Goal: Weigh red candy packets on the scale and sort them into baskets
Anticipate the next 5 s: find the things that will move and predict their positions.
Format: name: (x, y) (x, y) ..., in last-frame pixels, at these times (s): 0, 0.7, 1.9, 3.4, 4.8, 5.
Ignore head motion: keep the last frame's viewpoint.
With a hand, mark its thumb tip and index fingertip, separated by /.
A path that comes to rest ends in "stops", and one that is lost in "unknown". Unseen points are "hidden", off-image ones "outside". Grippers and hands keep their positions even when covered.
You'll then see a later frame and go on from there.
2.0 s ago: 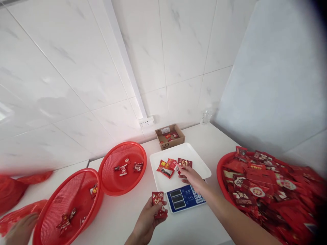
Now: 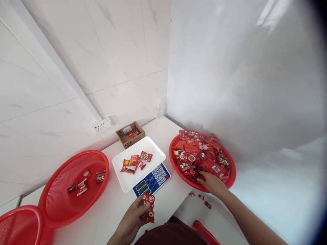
red plastic basket: (75, 188) (75, 188) (75, 188) (75, 188) (81, 211) outside
red plastic basket: (18, 228) (18, 228) (18, 228) (18, 228) outside outside
red patterned candy packets: (148, 208) (138, 208) (132, 215) (168, 197) outside outside
left hand: (151, 201)/(151, 199) (142, 201)/(141, 200) (134, 209)/(134, 205) (141, 198)/(140, 189) (39, 234)/(27, 224) outside/(30, 225)
right hand: (200, 178)/(198, 174) (203, 177)/(202, 179) (138, 156)/(141, 156) (166, 185)/(162, 186) (158, 244)/(158, 239) (159, 241)/(159, 238)

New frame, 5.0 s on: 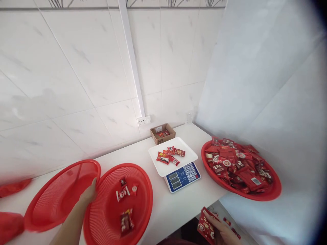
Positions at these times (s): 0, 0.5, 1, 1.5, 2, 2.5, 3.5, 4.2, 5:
red plastic basket: (119, 206) (69, 211) stops
red plastic basket: (62, 195) (114, 169) (123, 169) stops
red patterned candy packets: (207, 226) (199, 208) (200, 199) (175, 162) (173, 157) hidden hidden (179, 154) (161, 187)
small red and white candy packet: (175, 161) (175, 161) (175, 161) (175, 161) (137, 158) (143, 164) (127, 174) stops
dark red candy packet with nut picture: (179, 152) (179, 152) (179, 152) (179, 152) (179, 152) (179, 152) (142, 163) (126, 161) (126, 161)
red candy packet with white lettering: (171, 150) (171, 150) (171, 150) (171, 150) (171, 150) (171, 150) (171, 146) (162, 159) (149, 181)
small orange-red candy packet: (166, 153) (166, 153) (166, 153) (166, 153) (166, 153) (166, 153) (166, 153) (157, 161) (142, 174)
left hand: (95, 191)/(94, 179) (92, 201)/(104, 190) (144, 170)/(149, 165) (163, 161)/(166, 154) (141, 160)/(140, 155) (142, 161)/(140, 159) (140, 160)/(142, 159) (168, 155)/(172, 152) (142, 172)/(143, 173)
right hand: (202, 211)/(201, 212) (195, 198)/(194, 196) (192, 183)/(195, 190) (174, 162)/(176, 161) (172, 159)/(173, 163) (169, 155)/(169, 153) (167, 154)/(166, 149) (180, 153)/(178, 154) (153, 178)/(151, 179)

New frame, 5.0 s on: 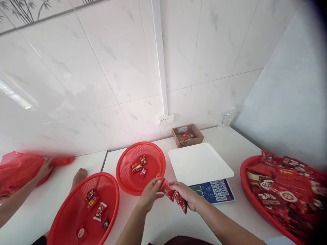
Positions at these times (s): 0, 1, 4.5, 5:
red patterned candy packets: (179, 200) (225, 195) (211, 161) (211, 161)
small orange-red candy packet: (159, 176) hidden (160, 168) (160, 168)
left hand: (159, 178)/(160, 177) (160, 171)/(159, 167) unknown
right hand: (170, 187)/(168, 187) (225, 189)/(226, 183) (291, 210)/(289, 209) (294, 214)/(295, 218)

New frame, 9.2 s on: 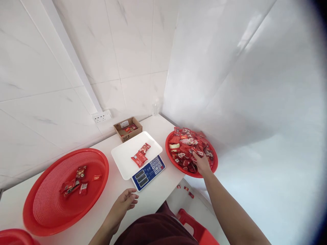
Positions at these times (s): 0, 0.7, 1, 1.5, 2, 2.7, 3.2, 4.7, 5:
red plastic basket: (15, 239) (15, 239) (15, 239) (15, 239) (15, 239) (15, 239) (15, 239) outside outside
red plastic basket: (66, 191) (66, 191) (66, 191) (66, 191) (66, 191) (66, 191) (66, 191) (68, 243) outside
small red candy packet with white label: hidden (150, 145) (151, 148) (146, 146) (133, 146) stops
left hand: (136, 192)/(137, 192) (131, 197)/(132, 195) (127, 200)/(128, 198) (129, 198)/(130, 196) (121, 205)/(123, 203) (132, 215)/(133, 211) (133, 199)/(133, 196) outside outside
right hand: (192, 151)/(195, 149) (145, 147)/(145, 149) (145, 150)/(146, 152) (143, 149)/(145, 152) (162, 181)/(160, 170) (171, 194)/(169, 184) (176, 175)/(173, 171) (164, 179)/(162, 177) (162, 180)/(160, 179)

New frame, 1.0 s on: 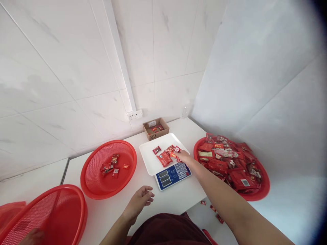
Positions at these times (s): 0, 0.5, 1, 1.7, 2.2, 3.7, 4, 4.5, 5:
red plastic basket: (47, 219) (47, 219) (47, 219) (47, 219) (47, 219) (32, 214) (68, 177) (102, 163) (104, 152)
red plastic basket: (108, 169) (108, 169) (108, 169) (108, 169) (108, 169) (109, 207) (71, 224) (49, 199) (49, 199)
small red candy packet with white label: (177, 150) (172, 147) (159, 145) stops
left hand: (153, 192)/(153, 191) (155, 191)/(155, 190) (147, 194)/(148, 193) (157, 207)/(157, 205) (158, 193)/(157, 190) (78, 204)/(68, 194) (63, 212)/(75, 197) (82, 192)/(92, 183) (168, 161)/(164, 152)
right hand: (171, 151)/(173, 153) (170, 149)/(171, 152) (188, 185)/(186, 174) (198, 203)/(196, 191) (206, 184)/(202, 179) (191, 185)/(188, 182) (188, 185)/(185, 183) (184, 182)/(183, 182) (180, 179)/(178, 178)

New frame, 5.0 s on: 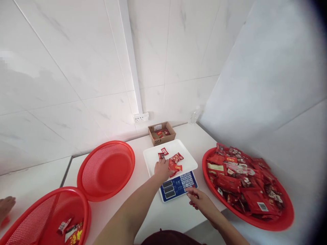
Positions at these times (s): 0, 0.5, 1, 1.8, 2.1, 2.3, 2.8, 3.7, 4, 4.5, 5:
red patterned candy packets: (177, 158) (177, 158) (177, 158) (177, 158) (175, 159) (176, 158) (173, 161) (180, 165) (164, 168) (158, 177) (171, 181)
large bright red candy packet: (172, 167) (153, 164) (133, 165) (132, 171) (132, 171) (132, 171) (132, 171) (132, 171) (132, 171) (132, 171) hidden
small orange-red candy packet: (179, 167) (179, 167) (174, 169) (131, 160) (131, 160) (131, 160) (131, 160) (131, 160) (131, 160) (131, 160) hidden
small dark red candy packet: (161, 156) (161, 156) (161, 156) (161, 156) (153, 157) (147, 158) (131, 161) (122, 161) stops
small red candy packet with white label: (165, 151) (165, 151) (165, 151) (165, 151) (165, 151) (165, 151) (165, 151) (153, 148) (143, 152) (125, 159) (125, 159)
left hand: (174, 171)/(170, 160) (152, 165)/(151, 158) (135, 166)/(131, 162) (146, 166)/(148, 166) (167, 162)/(168, 156) (162, 160)/(166, 155) (132, 163)/(133, 158) (151, 155)/(155, 150) (137, 161)/(136, 156) (156, 168)/(152, 170) (130, 159)/(132, 160)
right hand: (187, 194)/(184, 191) (182, 174)/(179, 170) (175, 169)/(173, 168) (161, 158)/(157, 153) (181, 164)/(175, 156) (180, 165)/(174, 157) (179, 162)/(172, 158) (180, 161)/(180, 163) (165, 163)/(163, 165) (158, 176)/(157, 173) (166, 175)/(165, 168)

